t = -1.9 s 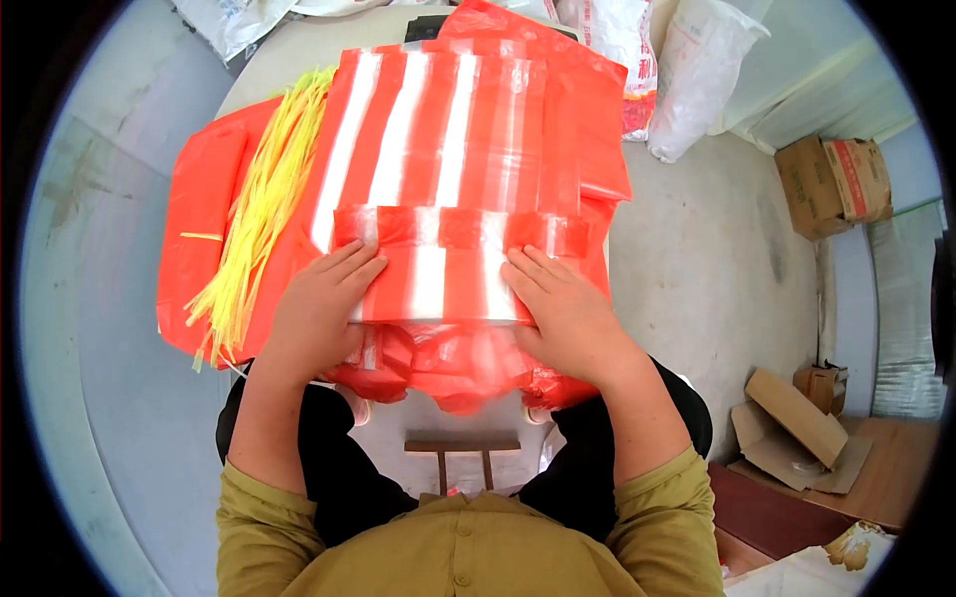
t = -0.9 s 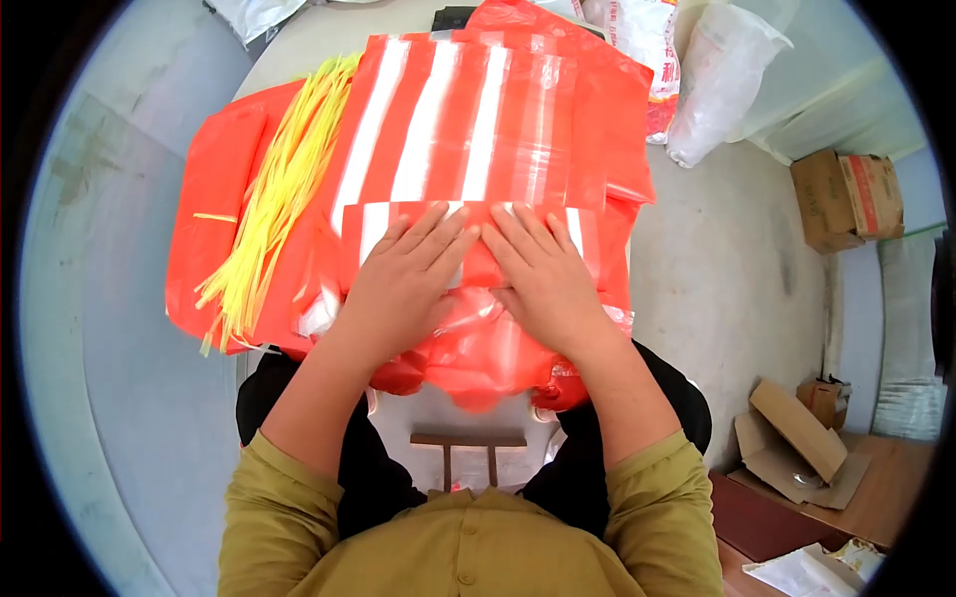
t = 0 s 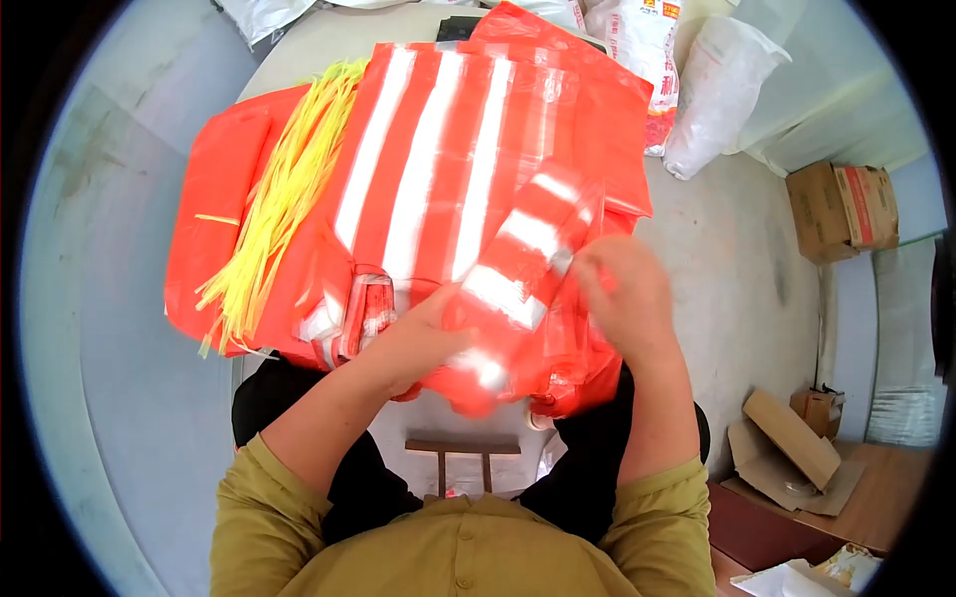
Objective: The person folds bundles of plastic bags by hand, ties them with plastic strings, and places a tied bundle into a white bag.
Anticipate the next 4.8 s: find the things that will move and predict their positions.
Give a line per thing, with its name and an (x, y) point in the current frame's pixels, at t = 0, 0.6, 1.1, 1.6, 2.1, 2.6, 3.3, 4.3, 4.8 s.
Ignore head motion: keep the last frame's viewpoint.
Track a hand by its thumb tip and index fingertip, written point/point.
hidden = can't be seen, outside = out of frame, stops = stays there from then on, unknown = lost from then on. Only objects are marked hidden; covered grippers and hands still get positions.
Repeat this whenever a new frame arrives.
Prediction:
yellow plastic string: hidden hidden hidden hidden hidden hidden hidden (392, 235) (415, 263)
left hand: (480, 335)/(476, 292) (473, 352)/(470, 260) (463, 346)/(495, 282) (464, 356)/(487, 288) (478, 348)/(495, 281) (509, 384)/(537, 321) (282, 276)/(269, 280) (480, 272)/(503, 276) (498, 310)/(475, 254)
right hand: (578, 272)/(584, 258) (528, 318)/(522, 306) (545, 243)/(544, 230) (518, 270)/(521, 223) (559, 273)/(577, 229) (528, 274)/(561, 205) (528, 274)/(548, 212) (531, 274)/(566, 219) (582, 287)/(579, 263)

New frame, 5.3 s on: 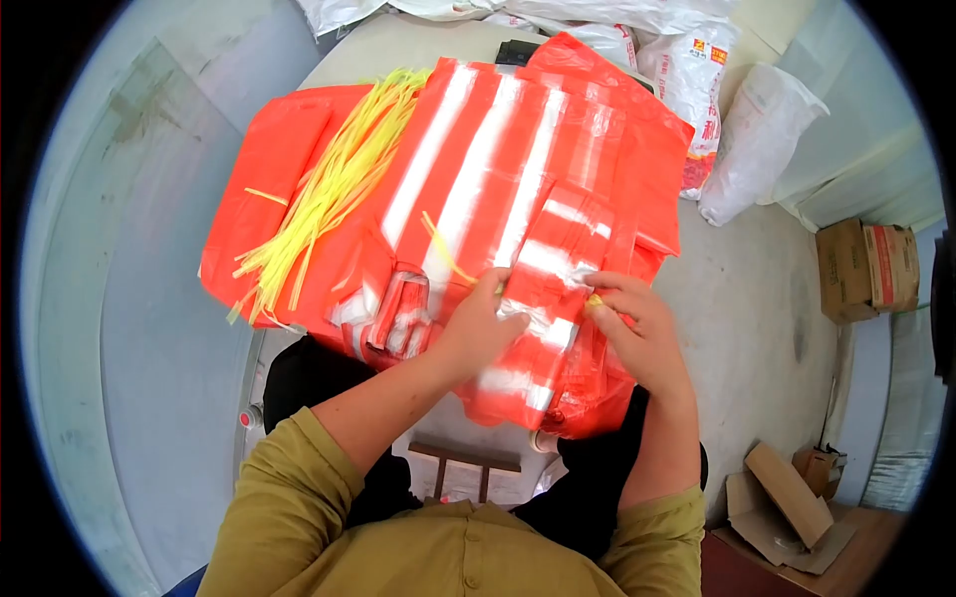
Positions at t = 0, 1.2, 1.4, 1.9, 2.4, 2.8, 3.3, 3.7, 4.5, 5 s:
red and white striped plastic bag bundle: (545, 298) (538, 303) (538, 306) (535, 305) (534, 305) (535, 307) (533, 308) stops
yellow plastic string: (500, 287) (507, 265) (520, 282) (536, 285) (539, 295) (540, 291) (538, 295) (524, 286) (532, 278) (532, 275)
left hand: (526, 318)/(517, 278) (492, 303)/(492, 295) (511, 289)/(524, 263) (518, 287)/(517, 279) (526, 296)/(527, 291) (520, 287)/(516, 288) (503, 278)/(484, 284) (507, 272)/(493, 272) (521, 295)/(516, 295) (521, 294)/(517, 290)
right hand: (598, 308)/(590, 311) (511, 311)/(504, 277) (513, 301)/(508, 286) (540, 293)/(538, 276) (541, 313)/(537, 303) (546, 301)/(552, 293) (552, 305)/(559, 308) (529, 298)/(538, 312) (531, 295)/(531, 294) (535, 298)/(526, 270)

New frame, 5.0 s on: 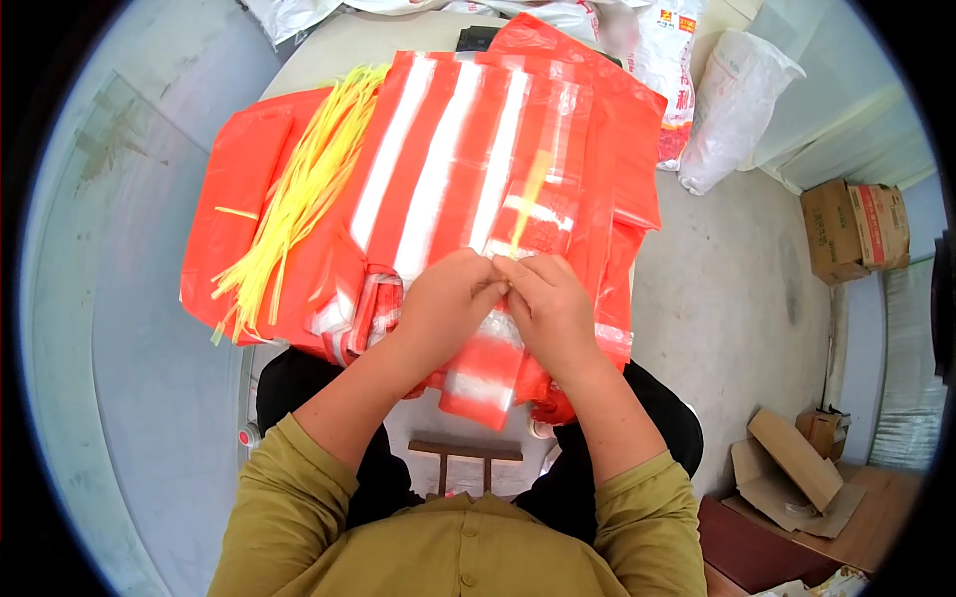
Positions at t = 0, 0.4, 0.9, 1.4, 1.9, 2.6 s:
red and white striped plastic bag bundle: (505, 301) (504, 303) (506, 303) (507, 300) (461, 291) (495, 306)
yellow plastic string: (506, 264) (508, 279) (509, 280) (504, 285) (462, 269) (494, 290)
left hand: (497, 284)/(493, 281) (495, 287)/(492, 286) (493, 284)/(492, 281) (473, 292)/(473, 274) (444, 276)/(476, 282) (480, 290)/(484, 280)
right hand: (512, 287)/(498, 260) (512, 286)/(506, 268) (510, 292)/(518, 266) (545, 296)/(556, 270) (535, 306)/(527, 240) (523, 292)/(550, 238)

